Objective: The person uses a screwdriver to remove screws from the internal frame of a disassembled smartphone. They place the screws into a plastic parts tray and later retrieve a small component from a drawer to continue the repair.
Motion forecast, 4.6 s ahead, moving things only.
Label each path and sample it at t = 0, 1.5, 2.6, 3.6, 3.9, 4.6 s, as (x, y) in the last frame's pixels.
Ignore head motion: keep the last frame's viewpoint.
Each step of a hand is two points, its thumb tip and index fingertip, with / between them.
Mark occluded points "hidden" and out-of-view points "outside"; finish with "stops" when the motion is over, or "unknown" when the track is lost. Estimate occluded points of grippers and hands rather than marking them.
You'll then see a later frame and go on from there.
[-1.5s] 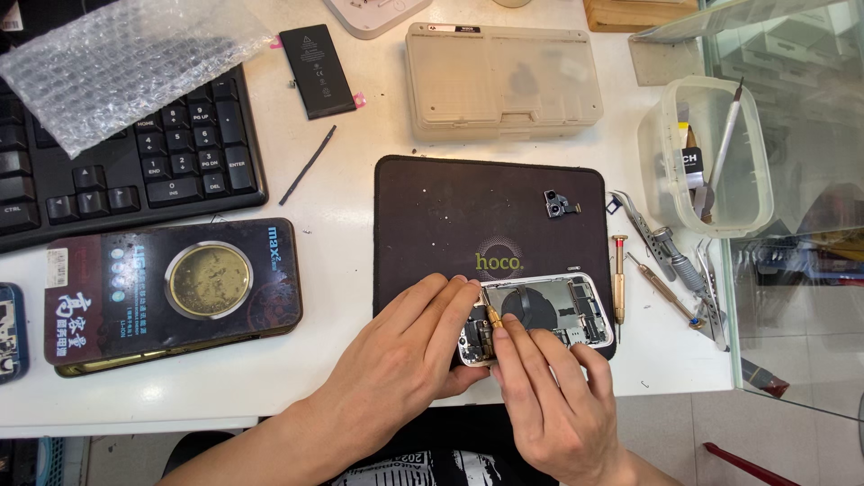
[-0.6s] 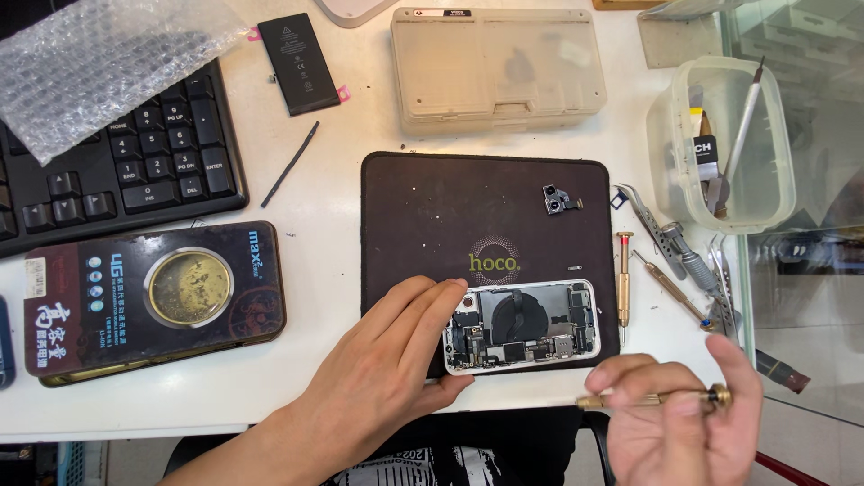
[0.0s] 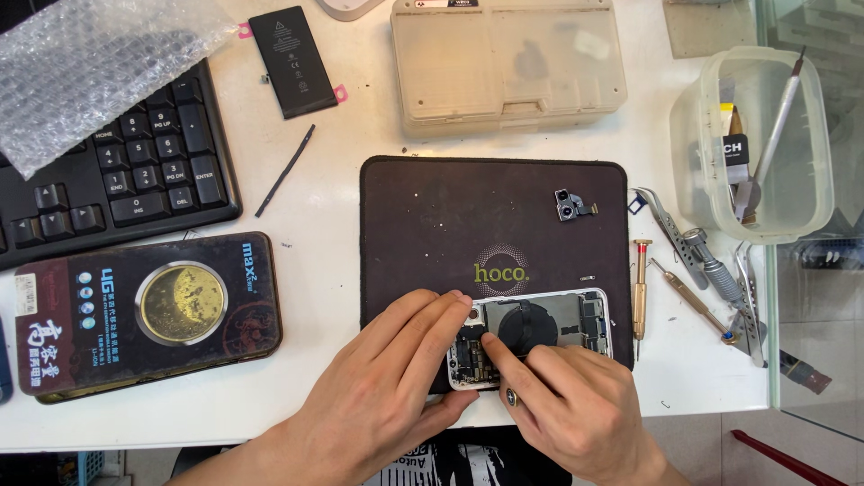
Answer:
brass screwdriver with plain cap: (512, 396) (707, 287) (720, 290) stops
gold screwdriver with red band: (640, 296) (640, 296) (713, 263) (597, 166) (603, 198) (574, 225)
left hand: (468, 401)/(457, 302) (475, 389)/(456, 285) (477, 396)/(461, 301) (477, 399)/(455, 309) (485, 405)/(459, 300) (481, 400)/(457, 297)
right hand: (509, 374)/(489, 335) (684, 294)/(689, 265) (710, 251)/(705, 253) (575, 175)/(633, 92) (604, 194)/(637, 121) (561, 232)/(602, 158)

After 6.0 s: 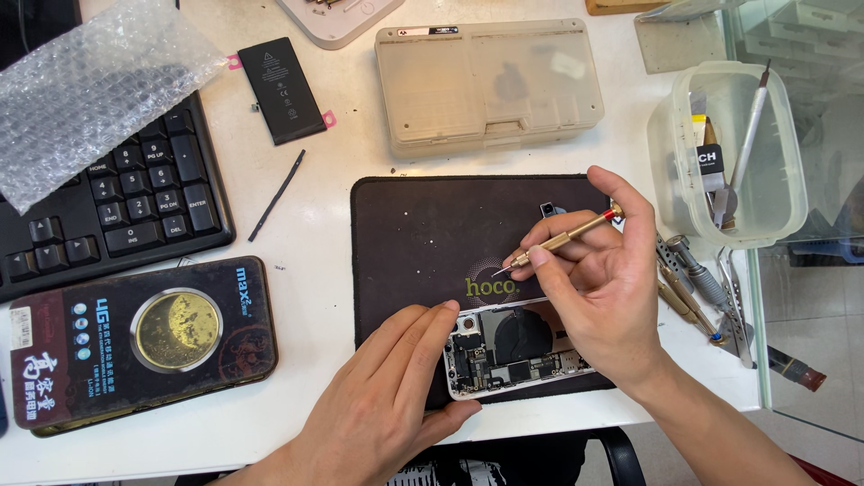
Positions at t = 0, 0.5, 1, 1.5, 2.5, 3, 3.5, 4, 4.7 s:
gold screwdriver with red band: (560, 239) (569, 244) (566, 265) (536, 245) (599, 197) (588, 149) (578, 101) (701, 8) (773, 75)
right hand: (540, 252)/(590, 172) (548, 252)/(587, 199) (554, 267)/(553, 247) (544, 290)/(485, 233) (589, 204)/(638, 122) (600, 155)/(604, 92) (596, 103)/(573, 55) (683, 16)/outside (863, 11)/(732, 20)

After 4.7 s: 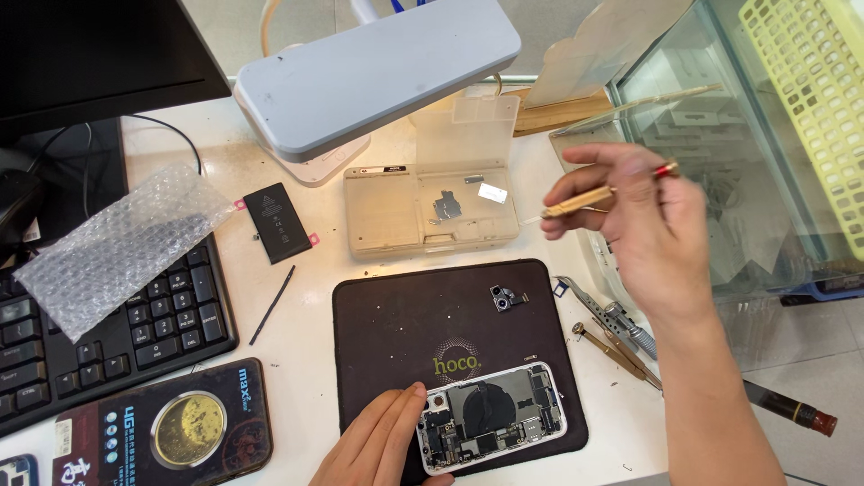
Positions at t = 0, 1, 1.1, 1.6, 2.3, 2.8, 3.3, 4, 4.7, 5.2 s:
gold screwdriver with red band: (602, 193) (462, 297) (464, 296) (467, 300) (428, 352) (424, 330) (419, 333) (402, 350) (413, 291) (448, 295)
left hand: (453, 475)/(412, 390) (443, 470)/(413, 407) (436, 462)/(409, 406) (419, 439)/(399, 399) (415, 437)/(402, 397) (414, 441)/(403, 400) (412, 441)/(397, 401) stops
right hand: (630, 157)/(573, 159) (451, 313)/(467, 270) (453, 310)/(466, 269) (459, 313)/(471, 266) (429, 350)/(397, 322) (420, 334)/(400, 317) (413, 337)/(406, 320) (402, 343)/(402, 328) (411, 294)/(400, 280) (434, 304)/(418, 291)

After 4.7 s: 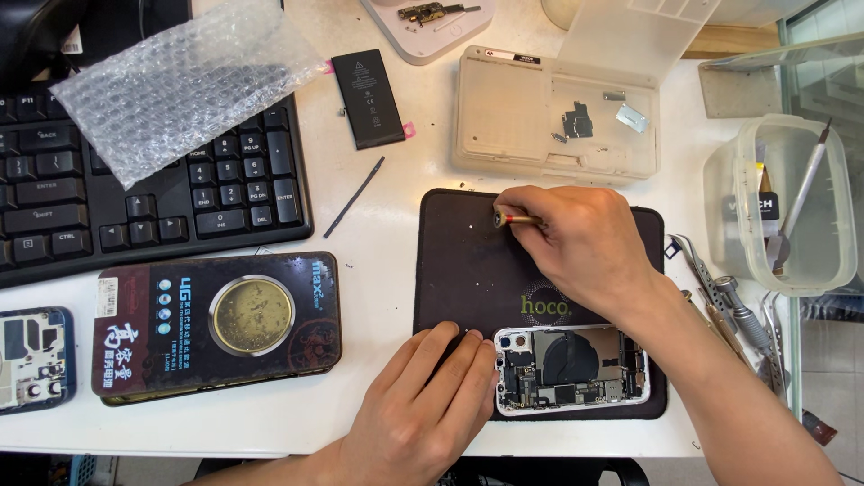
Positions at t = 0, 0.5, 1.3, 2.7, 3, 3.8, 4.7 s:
gold screwdriver with red band: (514, 219) (558, 232) (518, 276) (514, 290) (501, 286) (489, 295) (542, 219)
left hand: (489, 380)/(484, 349) (489, 381)/(485, 344) (476, 361)/(469, 342) (456, 353)/(454, 327) (459, 351)/(453, 328) (455, 354)/(455, 321) (471, 362)/(458, 331)
right hand: (510, 222)/(502, 203) (537, 239)/(521, 219) (514, 273)/(517, 254) (509, 295)/(492, 268) (493, 291)/(484, 270) (481, 294)/(478, 274) (524, 219)/(527, 207)

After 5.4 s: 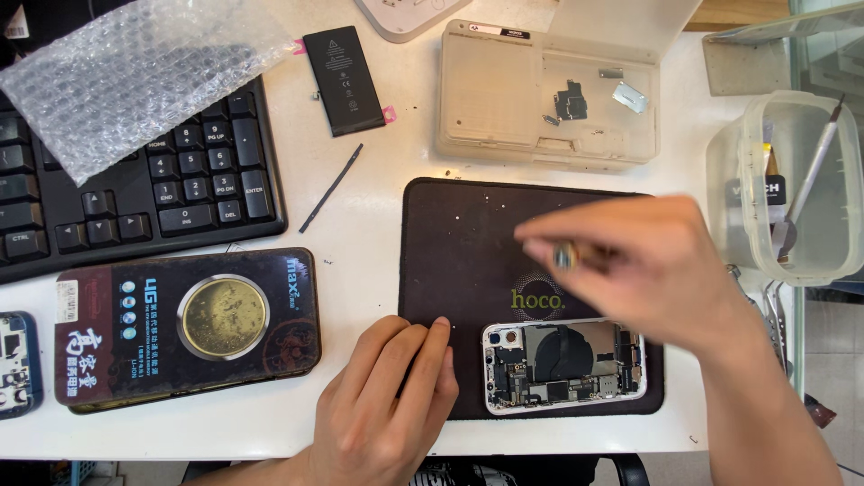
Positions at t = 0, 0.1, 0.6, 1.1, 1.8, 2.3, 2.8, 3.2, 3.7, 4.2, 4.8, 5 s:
gold screwdriver with red band: (572, 255) (550, 306) (466, 357) (590, 234) (595, 243) (594, 208) (531, 201) (620, 182) (688, 207) (625, 191) (629, 218) (618, 224)
opened white smartphone: (564, 364) (564, 364) (564, 364) (564, 364) (564, 364) (564, 364) (564, 364) (564, 364) (574, 365) stops
left hand: (443, 358)/(438, 328) (417, 354)/(432, 314) (419, 350)/(426, 316) (427, 352)/(430, 318) (440, 361)/(433, 330) (447, 358)/(436, 326) (451, 355)/(435, 322) (449, 354)/(436, 324) (510, 437)/(491, 326) (514, 425)/(506, 317) (522, 395)/(497, 307) (517, 420)/(496, 306)
right hand: (532, 253)/(520, 234) (520, 302)/(509, 281) (475, 350)/(466, 325) (539, 266)/(536, 275) (551, 278)/(543, 292) (546, 222)/(543, 221) (522, 203)/(512, 187) (592, 183)/(569, 176) (678, 200)/(653, 176) (594, 203)/(666, 120) (606, 225)/(669, 146) (596, 232)/(655, 151)

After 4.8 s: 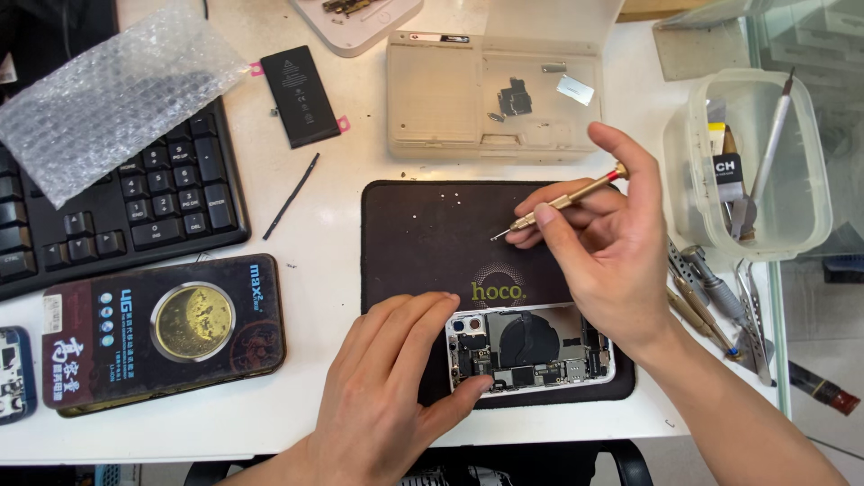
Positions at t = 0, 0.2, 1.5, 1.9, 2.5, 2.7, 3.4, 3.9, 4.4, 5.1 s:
gold screwdriver with red band: (564, 201) (555, 207) (551, 211) (552, 209) (591, 240) (566, 388) (488, 402) (582, 406) (481, 357) (474, 352)
left hand: (481, 383)/(447, 298) (479, 409)/(447, 298) (476, 411)/(452, 306) (475, 412)/(452, 308) (477, 412)/(453, 304) stops
right hand: (544, 210)/(592, 128) (536, 217)/(580, 134) (533, 216)/(572, 141) (535, 215)/(572, 141) (569, 245)/(621, 212) (538, 392)/(563, 382) (488, 398)/(496, 402) (574, 411)/(620, 403) (487, 413)/(496, 412) (483, 406)/(484, 394)

